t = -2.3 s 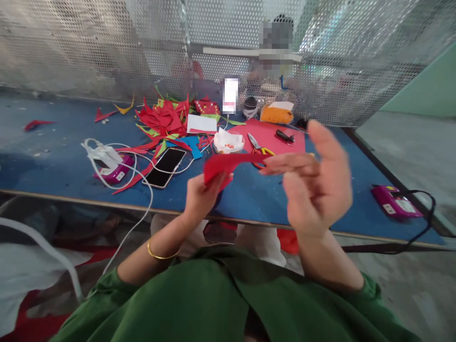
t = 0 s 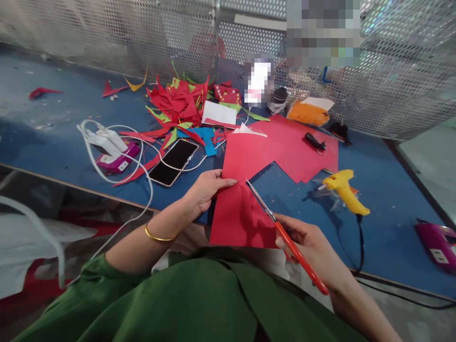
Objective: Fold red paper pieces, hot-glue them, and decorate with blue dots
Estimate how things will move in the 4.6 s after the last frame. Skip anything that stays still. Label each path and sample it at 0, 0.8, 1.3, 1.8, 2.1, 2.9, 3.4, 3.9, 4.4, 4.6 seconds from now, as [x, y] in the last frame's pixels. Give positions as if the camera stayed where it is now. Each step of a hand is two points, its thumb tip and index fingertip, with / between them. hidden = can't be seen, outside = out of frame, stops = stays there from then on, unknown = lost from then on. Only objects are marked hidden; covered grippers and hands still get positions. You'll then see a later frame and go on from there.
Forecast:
red and yellow scissors: [279, 228] [273, 219] [273, 218] [272, 218] [271, 218] [272, 217] [270, 216] [269, 212] stops
right hand: [269, 240]/[261, 217] [260, 227]/[253, 210] [260, 225]/[254, 214] [261, 224]/[254, 215] [260, 225]/[254, 211] [264, 227]/[258, 212] [261, 225]/[263, 225] [261, 216]/[267, 225] [259, 215]/[267, 225] [258, 214]/[264, 225]

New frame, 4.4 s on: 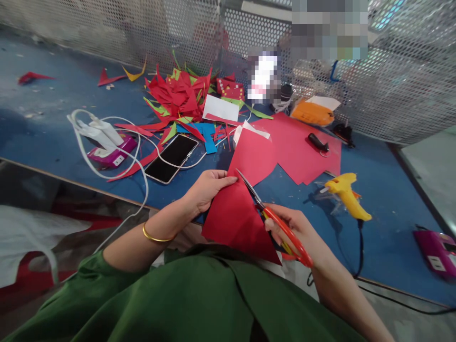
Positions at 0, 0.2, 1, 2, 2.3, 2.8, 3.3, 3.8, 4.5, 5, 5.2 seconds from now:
large red paper piece: [235, 208] [235, 208] [234, 212] [233, 214] [232, 215] [230, 219] [229, 222] [170, 191] [188, 208] [199, 222] [205, 221]
small red paper offcut: hidden hidden hidden hidden hidden [250, 152] [250, 152] [250, 152] [278, 111] [299, 147] [304, 156]
red and yellow scissors: [269, 214] [269, 214] [267, 215] [263, 209] [263, 209] [275, 204] [284, 201] [285, 207] stops
left hand: [241, 179]/[240, 179] [240, 179]/[241, 179] [238, 174]/[235, 178] [237, 177]/[235, 181] [239, 175]/[235, 180] [238, 174]/[236, 179] [229, 171]/[226, 172] [226, 170]/[222, 174] stops
right hand: [260, 219]/[267, 228] [259, 218]/[264, 229] [258, 224]/[253, 215] [252, 214]/[251, 217] [252, 215]/[249, 214] [263, 206]/[261, 197] [285, 207]/[290, 194] [273, 170]/[280, 168] [289, 128]/[293, 135] unknown

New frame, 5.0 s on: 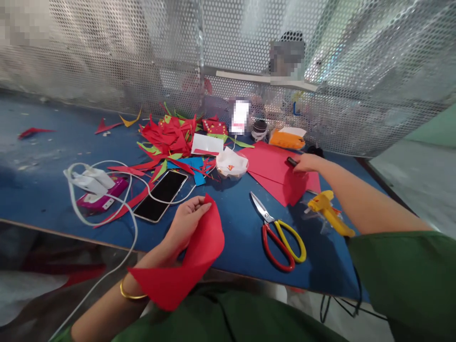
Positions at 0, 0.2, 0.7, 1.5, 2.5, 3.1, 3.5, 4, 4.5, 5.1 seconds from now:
large red paper piece: [191, 262] [198, 260] [195, 262] [218, 263] [237, 246] [234, 245] [234, 231] [237, 216] [237, 216] [231, 217]
small red paper offcut: [281, 171] [289, 178] [285, 176] stops
red and yellow scissors: [276, 234] [276, 234] [276, 234] [271, 224] [277, 195] stops
small black tool with key ring: [292, 161] [294, 162] [272, 169] stops
left hand: [215, 203]/[212, 205] [215, 204]/[212, 205] [215, 204]/[211, 204] [212, 207]/[209, 205] [227, 221]/[224, 220] [218, 219]/[221, 213] [211, 253]/[211, 244] [202, 233]/[202, 235] [203, 237]/[200, 236] [218, 230]/[213, 217]

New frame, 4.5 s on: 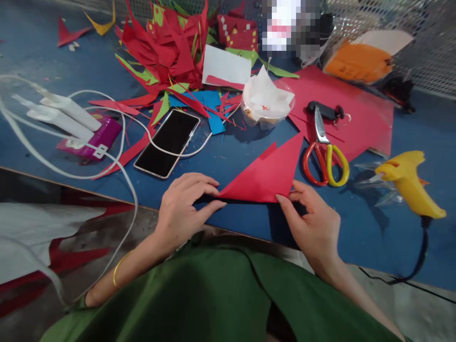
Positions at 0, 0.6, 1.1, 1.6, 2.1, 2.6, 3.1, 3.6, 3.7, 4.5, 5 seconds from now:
large red paper piece: [268, 177] [260, 177] [266, 179] [264, 180] [262, 183] [265, 178] [255, 181] [255, 178] [254, 178] [247, 186] [241, 191]
left hand: [223, 198]/[218, 197] [244, 194]/[235, 176] [250, 174]/[257, 161] [251, 176]/[255, 161] [228, 193]/[224, 193] [227, 197]/[229, 200] [205, 195]/[205, 197] [215, 194]/[214, 199] stops
right hand: [280, 194]/[284, 182] [276, 194]/[283, 177] [285, 195]/[284, 176] [283, 195]/[280, 180] [282, 198]/[282, 182] [252, 217]/[243, 204] [247, 193]/[245, 204] [244, 186]/[248, 198] [245, 185]/[248, 195] [238, 181]/[245, 186] [235, 179]/[244, 183]

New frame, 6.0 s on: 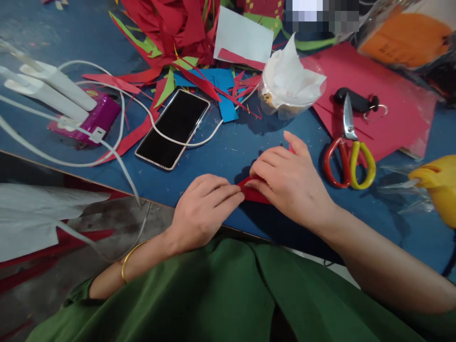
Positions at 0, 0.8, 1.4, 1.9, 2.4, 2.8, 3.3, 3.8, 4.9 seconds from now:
large red paper piece: [256, 190] [280, 184] [282, 180] [283, 182] [277, 181] [278, 177] [279, 177] [279, 176] [285, 179]
left hand: [232, 198]/[246, 197] [253, 227]/[258, 202] [251, 225]/[251, 199] [250, 225]/[250, 197] [276, 231]/[252, 200] [255, 193]/[252, 194] [250, 194]/[264, 176] [251, 193]/[261, 176] [254, 199]/[264, 178]
right hand: [249, 174]/[256, 180] [304, 211]/[298, 186] [247, 245]/[251, 207] [252, 250]/[259, 210] [294, 181]/[301, 162] [292, 182]/[310, 158] [291, 182]/[316, 153] [292, 179]/[316, 151] [260, 237]/[263, 204]

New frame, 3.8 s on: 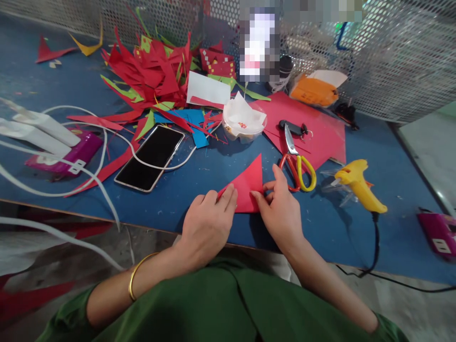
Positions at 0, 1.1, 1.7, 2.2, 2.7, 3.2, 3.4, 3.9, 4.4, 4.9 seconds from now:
large red paper piece: [247, 188] [249, 190] [249, 191] [246, 193] [242, 193] [244, 189] [273, 166] [274, 160] [272, 187] [270, 191]
left hand: [225, 206]/[233, 191] [227, 211]/[234, 192] [229, 210]/[236, 191] [221, 223]/[234, 206] [202, 237]/[210, 218] [203, 161]/[210, 147] [242, 97]/[244, 85] [300, 136]/[276, 148] [289, 169]/[279, 175] [288, 173]/[280, 179]
right hand: [256, 190]/[271, 166] [235, 246]/[234, 213] [265, 251]/[276, 213] [235, 254]/[239, 209] [235, 252]/[240, 210] [249, 213]/[242, 213] [291, 172]/[281, 171] [304, 142]/[290, 150] [312, 142]/[305, 150] [316, 140]/[301, 151]

